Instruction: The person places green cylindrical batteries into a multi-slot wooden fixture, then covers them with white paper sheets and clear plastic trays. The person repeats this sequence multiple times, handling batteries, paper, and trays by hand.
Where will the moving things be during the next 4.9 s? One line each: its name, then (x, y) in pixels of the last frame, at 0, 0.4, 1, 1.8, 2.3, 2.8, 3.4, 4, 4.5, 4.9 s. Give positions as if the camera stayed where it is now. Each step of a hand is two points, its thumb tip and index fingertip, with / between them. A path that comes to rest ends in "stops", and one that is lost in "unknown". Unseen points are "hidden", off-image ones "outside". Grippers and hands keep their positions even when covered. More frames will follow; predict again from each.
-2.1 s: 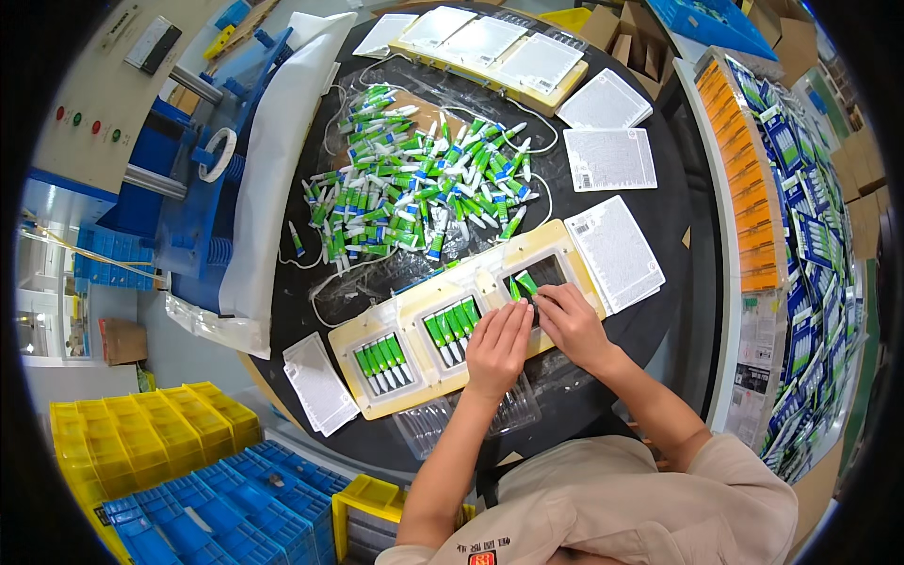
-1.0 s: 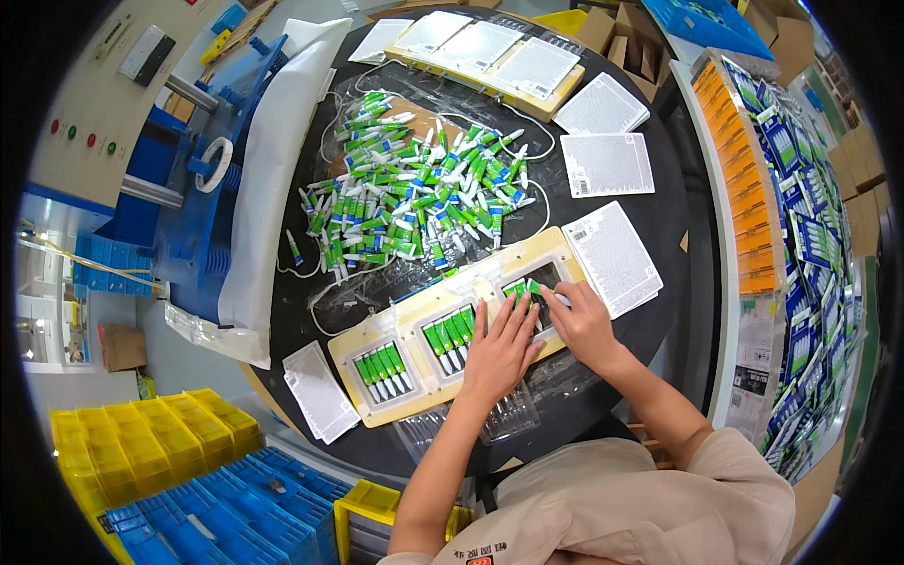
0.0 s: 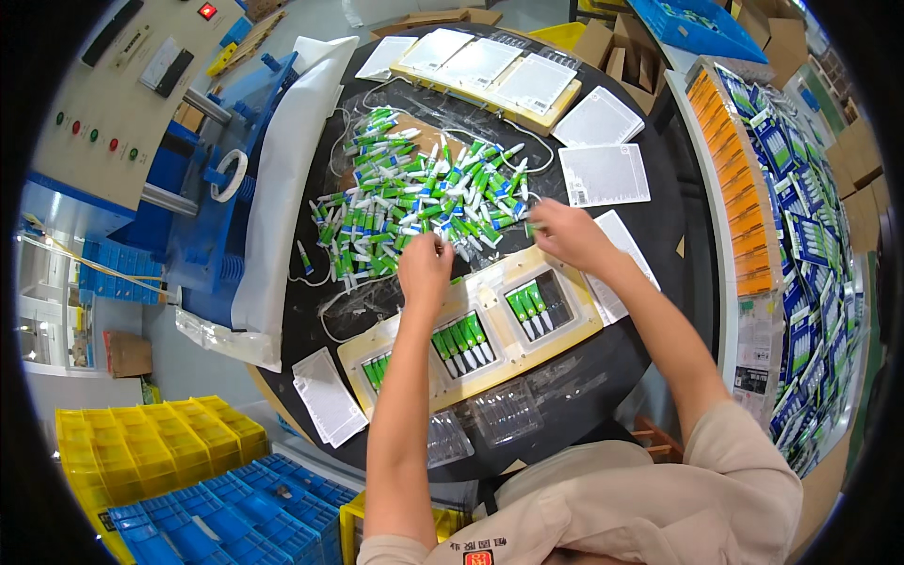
green and white tube: (435, 240) (542, 289) (537, 294) (539, 298) (538, 298) (536, 296) (537, 292) stops
green and white tube: (531, 226) (559, 282) (550, 292) (551, 288) (549, 288) (549, 286) (548, 285) (547, 277) (548, 279) (550, 284)
left hand: (448, 246)/(439, 249) (545, 321)/(551, 301) (553, 323)/(544, 305) (539, 306)/(529, 301) (544, 335)/(536, 307) (543, 337)/(538, 311) (550, 340)/(539, 305) (556, 337)/(548, 300) (553, 337)/(542, 299) (554, 337)/(540, 300)
right hand: (542, 236)/(537, 227) (570, 300)/(570, 287) (564, 306)/(564, 289) (563, 307)/(561, 290) (556, 310)/(549, 288) (555, 311)/(547, 291) (555, 310)/(550, 288) (560, 299)/(557, 281) (559, 300)/(553, 276) (567, 318)/(560, 291)

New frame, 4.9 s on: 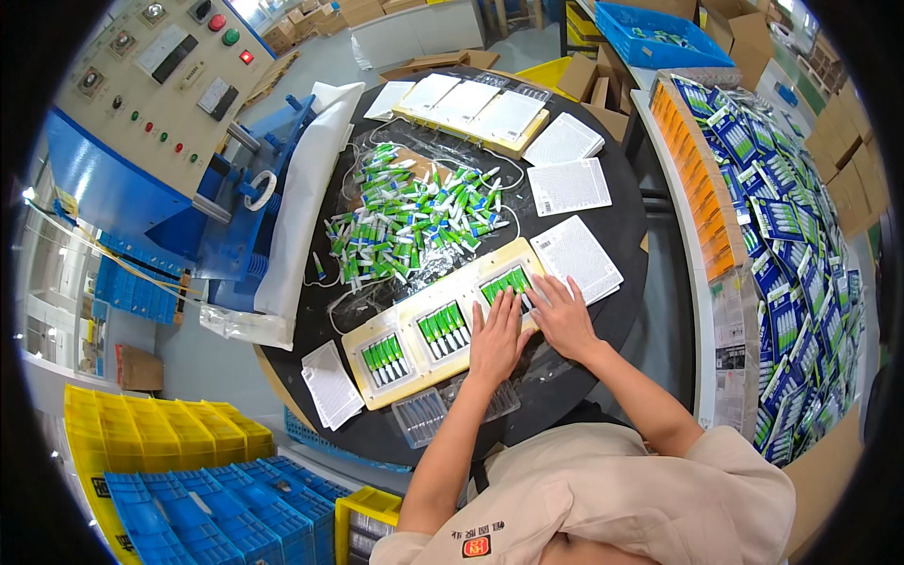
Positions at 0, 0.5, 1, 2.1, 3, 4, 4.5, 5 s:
white backing card: (578, 258) (586, 270) (520, 299) (413, 102) stops
white backing card: hidden hidden (577, 266) (466, 325) (456, 329) (454, 107) stops
white backing card: (332, 383) (329, 381) (331, 378) (397, 370) (393, 359) (499, 118) stops
left hand: (531, 329)/(515, 296) (368, 421)/(341, 404) (357, 417)/(345, 396) (424, 412)/(422, 388) (423, 404)/(419, 384) (441, 393)/(415, 361) (377, 472)/(392, 462) (403, 463)/(428, 450)
right hand: (542, 312)/(532, 287) (603, 306)/(593, 286) (524, 341)/(512, 318) (483, 369)/(468, 346) (482, 373)/(454, 350) (564, 303)/(560, 247) (649, 267)/(643, 269) (627, 284)/(611, 258)

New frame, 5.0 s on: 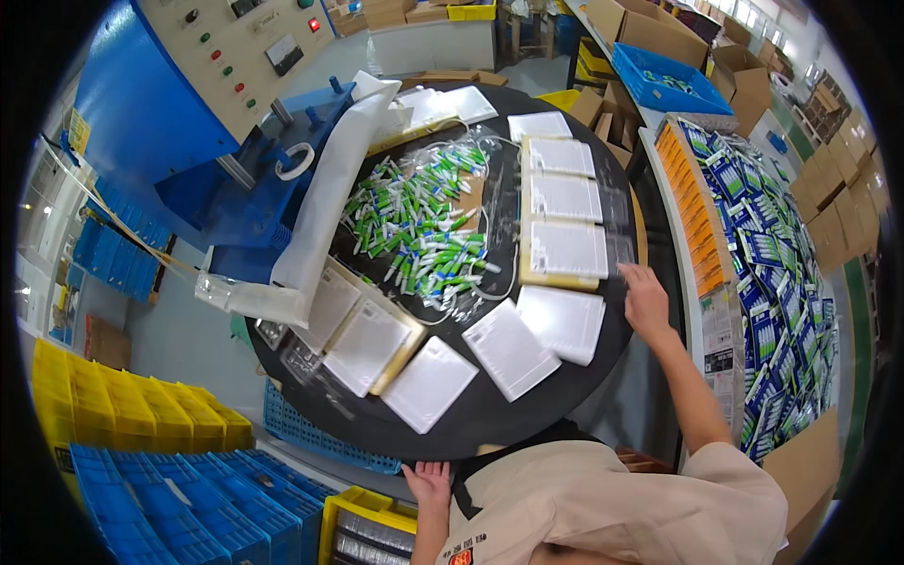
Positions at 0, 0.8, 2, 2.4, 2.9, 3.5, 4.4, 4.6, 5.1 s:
white-backed blister pack: (568, 249) (491, 313) hidden hidden hidden hidden hidden hidden hidden
clear plastic tray: hidden (457, 410) (453, 405) (451, 407) (447, 371) (421, 345) stops
clear plastic tray: hidden hidden hidden hidden (461, 371) (487, 323) (490, 349) (496, 351) (501, 304)
left hand: (398, 462)/(422, 450) (289, 400)/(303, 395) (458, 434)/(457, 435) (457, 437)/(456, 435) (470, 403)/(468, 398) (428, 373)/(425, 368) (499, 362)/(479, 340) (502, 373)/(481, 350) (494, 385)/(474, 374)
right hand: (633, 291)/(622, 268) (511, 367)/(499, 348) (661, 333)/(659, 318) (529, 414)/(526, 404) (474, 400)/(464, 381) (512, 352)/(514, 351) (505, 381)/(493, 374) (512, 382)/(500, 378) (518, 312)/(514, 308)

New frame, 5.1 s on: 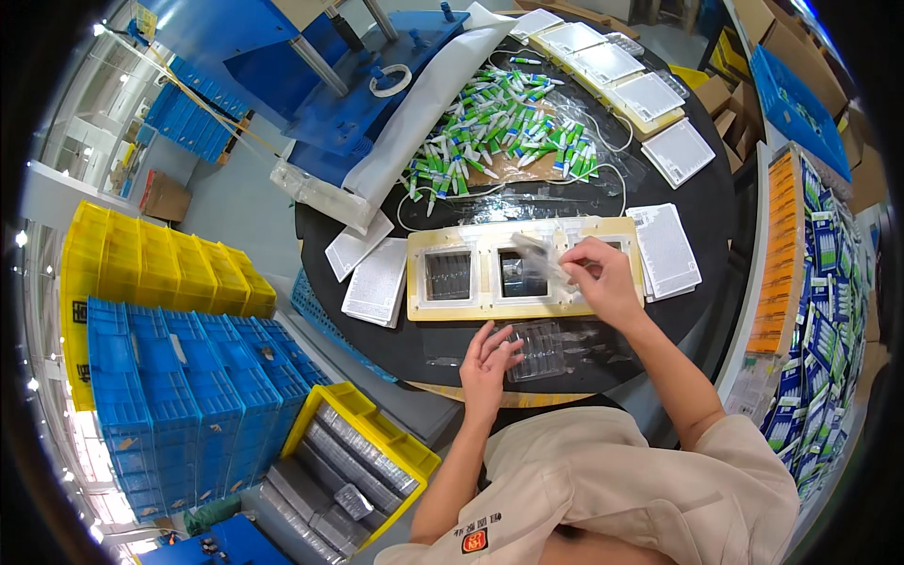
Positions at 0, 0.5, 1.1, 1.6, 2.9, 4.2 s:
clear plastic tray: (544, 263) (507, 337) (509, 346) (523, 271) stops
clear plastic tray: hidden (516, 336) (567, 231) (595, 264) stops
left hand: (506, 342)/(494, 321) (497, 356)/(503, 339) (480, 349)/(482, 341) (506, 279)/(486, 263) (546, 269)/(508, 247) (422, 401)/(426, 396)
right hand: (559, 279)/(555, 273) (523, 350)/(515, 347) (587, 250)/(582, 249) (600, 287)/(598, 286) (595, 290)/(597, 288) (544, 378)/(538, 369)

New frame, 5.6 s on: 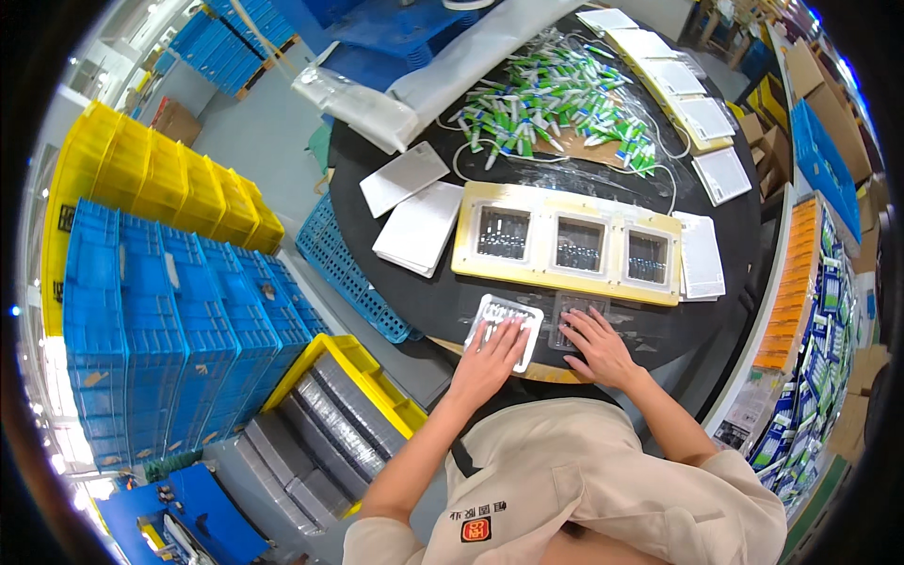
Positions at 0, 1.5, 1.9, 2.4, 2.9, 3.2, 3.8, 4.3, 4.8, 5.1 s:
clear plastic tray stack: (504, 331) (518, 317) stops
green and white tube: hidden hidden hidden (481, 148) (512, 222) (504, 229) stops
green and white tube: hidden hidden hidden (526, 150) (527, 228) (514, 228) stops
green and white tube: hidden hidden hidden hidden hidden hidden (538, 169) (479, 298) (509, 262) (528, 239)
left hand: (500, 360)/(517, 330) (493, 251)/(481, 253) (490, 266)/(491, 244) (477, 141)/(465, 141) (504, 247)/(514, 231) (497, 262)/(505, 248) (498, 268)/(511, 252) (465, 289)/(470, 272) (432, 314)/(440, 304) (487, 281)/(494, 254)
right hand: (569, 359)/(564, 327) (505, 261)/(507, 244) (499, 263)/(500, 244) (518, 156)/(535, 157) (535, 266)/(529, 243) (524, 258)/(520, 239) (544, 169)/(550, 170) (525, 292)/(527, 280) (465, 325)/(467, 317) (529, 277)/(530, 259)

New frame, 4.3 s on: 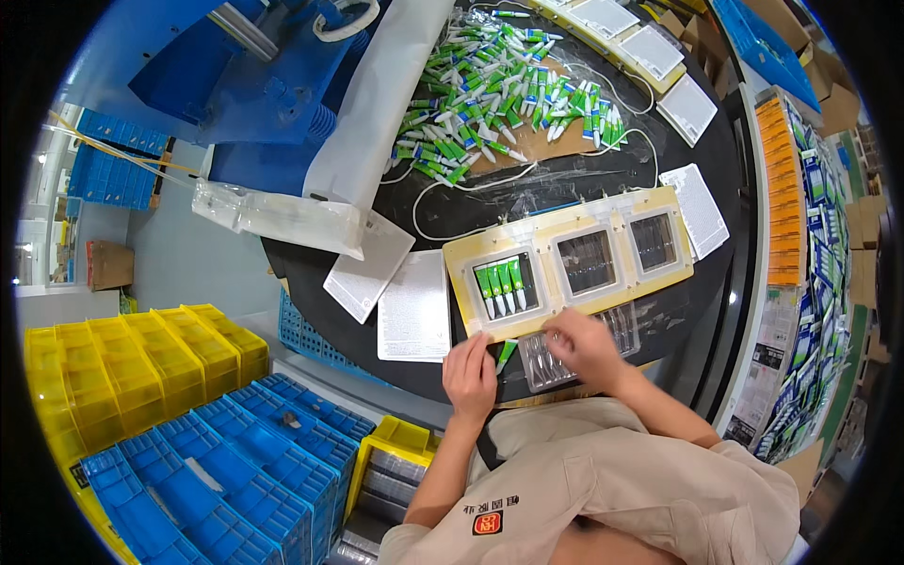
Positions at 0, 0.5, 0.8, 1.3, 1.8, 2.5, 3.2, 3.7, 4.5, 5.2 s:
green and white tube: (506, 355) (524, 315) (537, 287) (529, 273) stops
green and white tube: hidden hidden hidden hidden (465, 145) (572, 249) (589, 250) stops
green and white tube: hidden hidden hidden hidden (558, 175) (586, 254) (597, 251) stops
green and white tube: hidden hidden hidden hidden hidden hidden hidden (476, 148) (572, 255) (575, 266)
green and white tube: hidden hidden hidden hidden hidden hidden hidden (591, 175) (583, 252) (586, 263)
left hand: (487, 350)/(486, 334) (465, 385)/(468, 374) (505, 333)/(503, 308) (511, 293)/(501, 261) (469, 178)/(464, 171) (546, 296)/(552, 266) (556, 276)/(556, 245) (495, 184)/(502, 173) (579, 291)/(586, 275) (566, 276)/(553, 270)
right hand: (550, 333)/(548, 322) (502, 383)/(501, 375) (549, 318)/(544, 303) (537, 258)/(539, 245) (568, 192)/(569, 184) (585, 298)/(579, 278) (587, 232)/(584, 218) (602, 182)/(601, 170) (599, 290)/(591, 270) (589, 138)/(594, 135)

